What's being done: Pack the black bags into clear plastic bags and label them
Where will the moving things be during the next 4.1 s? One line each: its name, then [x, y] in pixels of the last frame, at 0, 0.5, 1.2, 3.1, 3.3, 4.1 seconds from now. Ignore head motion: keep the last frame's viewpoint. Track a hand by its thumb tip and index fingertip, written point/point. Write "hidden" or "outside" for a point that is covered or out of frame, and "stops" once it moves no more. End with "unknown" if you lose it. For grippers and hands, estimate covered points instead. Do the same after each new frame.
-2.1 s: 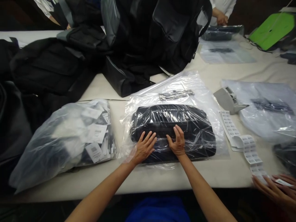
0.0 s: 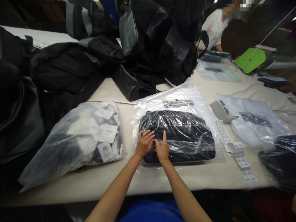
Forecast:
black bag in clear plastic: [176, 137] [176, 137] [174, 137] [191, 120] stops
piece of clear tape: hidden hidden hidden [244, 115] [242, 119] [215, 137]
right hand: [156, 140]/[164, 132] [161, 150]/[166, 140] [159, 146]/[155, 135] [244, 117]/[247, 118] [244, 121]/[246, 122] [220, 134]/[215, 134]

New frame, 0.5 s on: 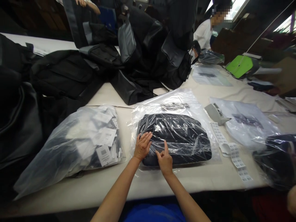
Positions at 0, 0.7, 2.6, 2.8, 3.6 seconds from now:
black bag in clear plastic: [173, 139] [171, 139] [187, 122] stops
piece of clear tape: hidden hidden [236, 117] [235, 120] [210, 138]
right hand: [159, 152]/[164, 142] [157, 148]/[153, 137] [236, 118]/[239, 119] [237, 123]/[239, 124] [214, 135]/[210, 135]

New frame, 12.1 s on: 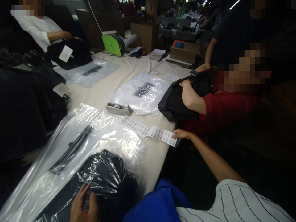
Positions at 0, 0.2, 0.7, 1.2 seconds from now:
strip of white barcode labels: [163, 135] [166, 135] [145, 142] [141, 146]
left hand: [97, 189]/[92, 181] [122, 168]/[120, 160] [149, 151]/[149, 145] [141, 148]/[145, 145]
right hand: [172, 138]/[172, 138] [162, 127]/[161, 128] [147, 132]/[147, 131] [147, 152]/[149, 144]

